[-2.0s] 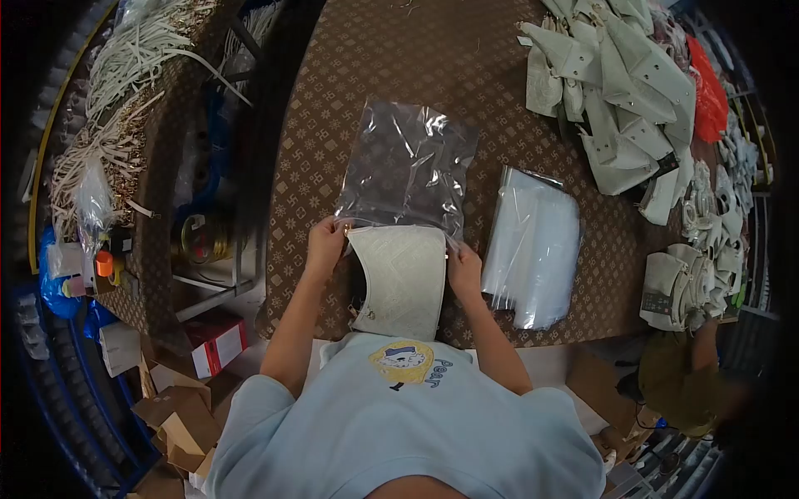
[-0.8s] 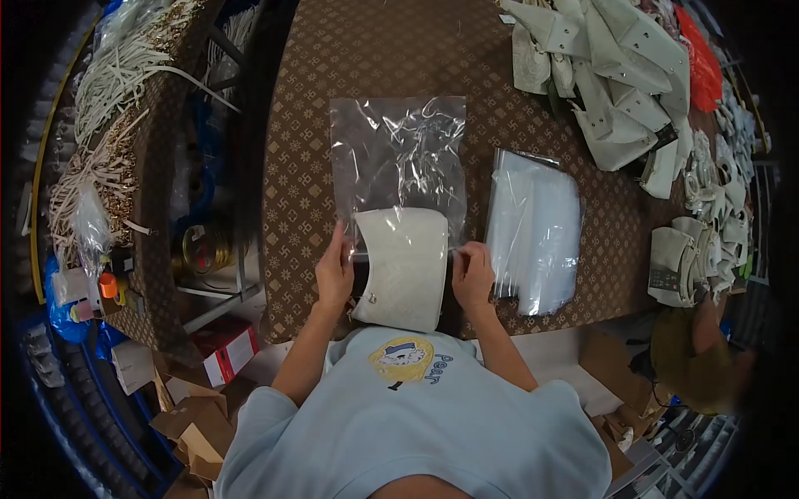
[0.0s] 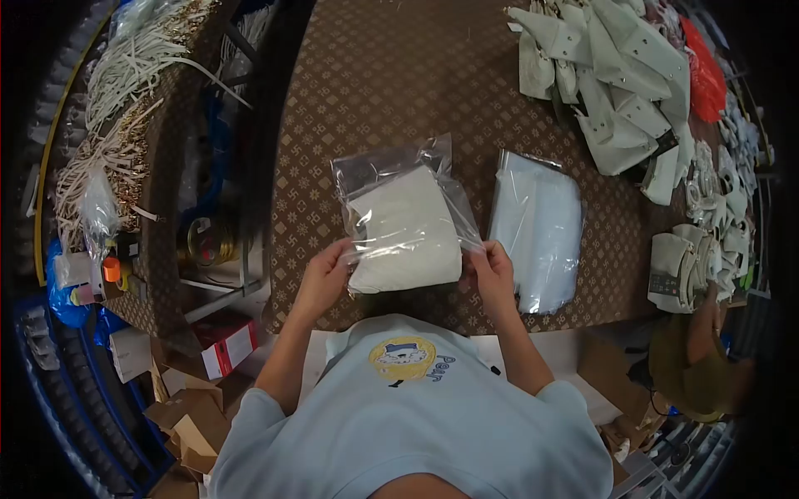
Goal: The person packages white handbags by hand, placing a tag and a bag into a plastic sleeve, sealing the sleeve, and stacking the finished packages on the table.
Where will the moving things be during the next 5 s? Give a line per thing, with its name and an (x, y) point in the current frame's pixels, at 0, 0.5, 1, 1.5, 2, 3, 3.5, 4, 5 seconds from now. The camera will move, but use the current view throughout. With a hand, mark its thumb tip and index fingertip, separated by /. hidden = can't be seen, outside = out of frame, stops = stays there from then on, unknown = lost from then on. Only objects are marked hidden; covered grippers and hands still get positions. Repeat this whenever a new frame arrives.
white handbag: (404, 235) (416, 243) (420, 239) (423, 226) (424, 227) (403, 226) (374, 258) (391, 259) (399, 248)
clear plastic sleeve: (402, 203) (406, 208) (417, 208) (408, 203) (408, 203) (405, 216) (385, 252) (378, 255) (412, 242)
dark green tag: hidden (349, 310) (402, 298) (414, 269) (422, 247) (371, 217) hidden hidden hidden
left hand: (351, 257)/(357, 241) (378, 256)/(382, 257) (377, 247)/(385, 240) (407, 292)/(418, 276) (419, 290)/(425, 280) (331, 251)/(331, 231) (274, 233)/(293, 214) (380, 330)/(398, 298) (309, 277)/(315, 277)
right hand: (474, 244)/(473, 251) (389, 341)/(395, 311) (405, 309)/(413, 313) (434, 278)/(446, 284) (444, 266)/(443, 276) (485, 237)/(489, 242) (506, 264)/(522, 257) (455, 308)/(457, 306) (513, 241)/(516, 218)

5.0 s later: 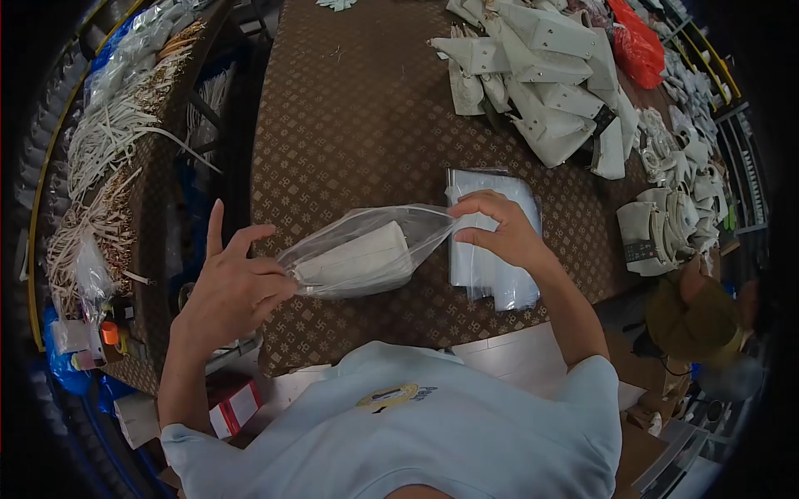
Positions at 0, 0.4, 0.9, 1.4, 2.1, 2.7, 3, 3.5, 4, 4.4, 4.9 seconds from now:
white handbag: (356, 259) (351, 259) (334, 252) (375, 254) (376, 268) (411, 261) (413, 247) (331, 132) (324, 94) stops
clear plastic sleeve: (365, 252) (359, 257) (326, 237) (373, 246) (367, 263) (406, 259) (409, 240) (329, 123) (326, 89) stops
white handbag: hidden hidden hidden hidden hidden hidden (547, 44) (547, 44) (547, 44) (561, 42) (501, 71)
left hand: (286, 294)/(290, 292) (274, 284)/(276, 280) (428, 238)/(426, 218) (383, 227)/(381, 226) (369, 262)/(368, 257) (190, 238)/(190, 234) (383, 248)/(374, 207) (289, 208)/(267, 188) unknown
right hand: (456, 237)/(454, 217) (449, 219)/(455, 216) (448, 230)/(452, 224) (457, 229)/(464, 226) (429, 257)/(432, 254) (494, 261)/(497, 257) (429, 267)/(428, 210) (356, 115)/(354, 102) (383, 80)/(385, 52) (528, 25)/(528, 11) (554, 50)/(549, 21)

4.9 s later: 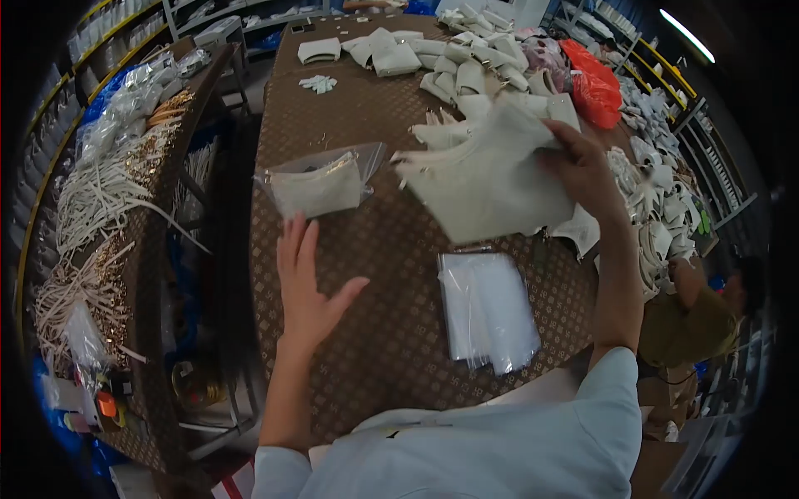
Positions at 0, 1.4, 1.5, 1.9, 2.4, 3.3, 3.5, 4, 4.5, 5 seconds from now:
white handbag: (489, 175) (389, 375) stops
clear plastic sleeve: hidden (393, 290) (403, 315) (402, 344) (380, 306) (398, 305) (397, 298) (386, 304) (394, 301) (382, 307)
left hand: (361, 277)/(316, 222) (396, 328)/(395, 317) (383, 318)/(395, 307) (372, 351)/(398, 336) (370, 324)/(366, 313) (400, 328)/(396, 305) (408, 359)/(407, 332) (397, 355)/(396, 344) (397, 344)/(399, 339) (390, 344)/(392, 341)
right hand: (537, 156)/(532, 127) (423, 354)/(416, 336) (416, 377)/(407, 348) (436, 327)/(423, 333) (389, 348)/(404, 340) (415, 349)/(415, 357) (409, 334)/(411, 345) (401, 341)/(400, 344) (405, 340)/(404, 343) (415, 338)/(421, 336)

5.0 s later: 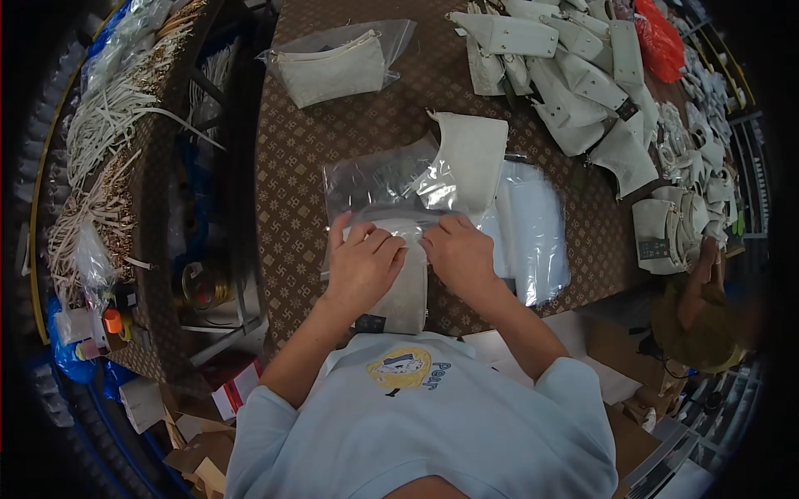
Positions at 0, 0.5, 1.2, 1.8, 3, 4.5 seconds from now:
white handbag: (395, 281) (395, 281) (395, 281) (395, 281) (359, 210) (355, 203)
clear plastic sleeve: (390, 200) (374, 180) (372, 164) (387, 223) (351, 198) (354, 200)
dark green tag: (370, 323) (370, 323) (370, 323) (370, 323) (392, 282) (326, 224)
left hand: (393, 246)/(396, 242) (299, 224)/(299, 228) (333, 219)/(331, 214) (343, 284)/(345, 270) (352, 267)/(346, 236) (310, 249)/(307, 231)
right hand: (425, 243)/(432, 240) (450, 196)/(464, 199) (428, 214)/(425, 209) (448, 270)/(448, 258) (405, 281)/(411, 284) (441, 203)/(450, 210)

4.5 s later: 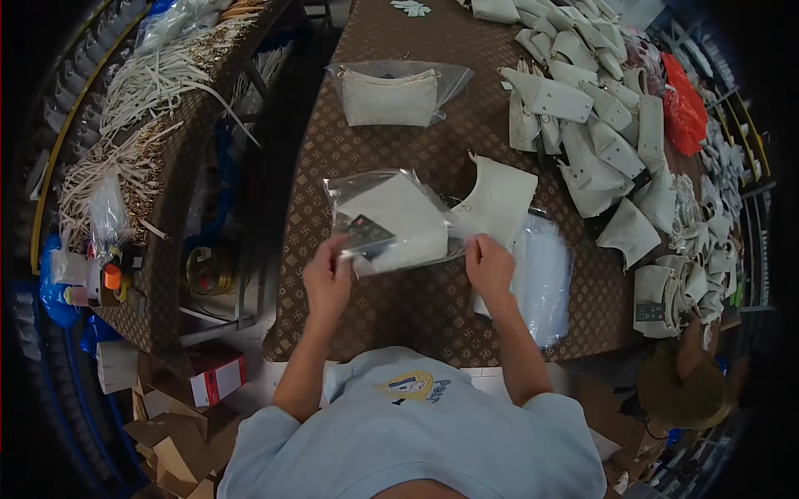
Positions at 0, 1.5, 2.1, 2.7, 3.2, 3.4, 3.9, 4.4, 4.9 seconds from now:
white handbag: (395, 223) (400, 275) (392, 268) (379, 260) (370, 255) (386, 266) (351, 266) (404, 267) (409, 271)
clear plastic sleeve: (393, 221) (406, 276) (391, 245) (374, 240) (376, 253) (390, 268) (345, 258) (405, 265) (410, 272)
left hand: (344, 256)/(344, 239) (314, 272)/(309, 268) (329, 313)/(330, 306) (317, 299)/(314, 291) (283, 265)/(281, 259) (363, 272)/(361, 244) (446, 268)/(447, 264) (394, 256)/(392, 255) (378, 248)/(380, 244)
right hand: (469, 239)/(476, 247) (495, 288)/(500, 285) (467, 237)/(461, 196) (429, 189)/(427, 187) (466, 259)/(474, 255) (464, 270)/(471, 269) (464, 272)/(472, 271) (485, 280)/(492, 279) (457, 268)/(464, 265)

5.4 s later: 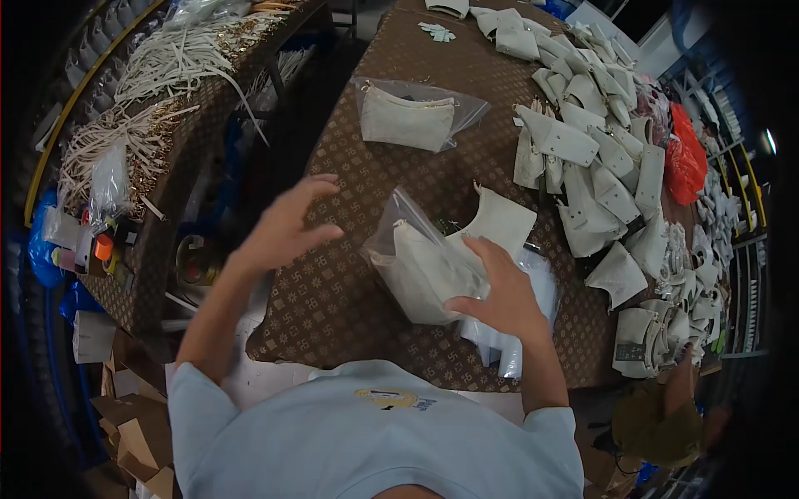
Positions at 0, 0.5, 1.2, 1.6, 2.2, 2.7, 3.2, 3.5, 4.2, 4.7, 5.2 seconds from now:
white handbag: (427, 273) (407, 200) (389, 147) stops
clear plastic sleeve: (423, 258) (407, 181) (395, 141) stops
white handbag: (559, 137) (559, 137) (556, 135) (609, 143) (409, 325) (392, 306) (416, 317) stops
clear plastic sleeve: hidden hidden hidden hidden hidden (522, 315) (465, 272) (399, 303) (422, 274) (419, 269) (398, 265)
left hand: (335, 234)/(335, 186) (319, 149)/(296, 141) (347, 126)/(318, 111) (361, 194)/(349, 161) (372, 335)/(373, 281) (375, 304)/(372, 307) (421, 297)/(420, 279) (358, 279)/(393, 278) (334, 200)/(329, 181) (420, 272)/(416, 266) (412, 311)/(419, 283)
right hand: (456, 288)/(470, 240) (440, 191)/(444, 168) (534, 144)/(546, 119) (623, 177)/(638, 174) (440, 323)/(437, 300) (527, 313)/(534, 318) (426, 322)/(432, 318) (456, 299)/(463, 272) (464, 275)/(452, 278) (443, 299)/(435, 302) (416, 310)/(410, 312)

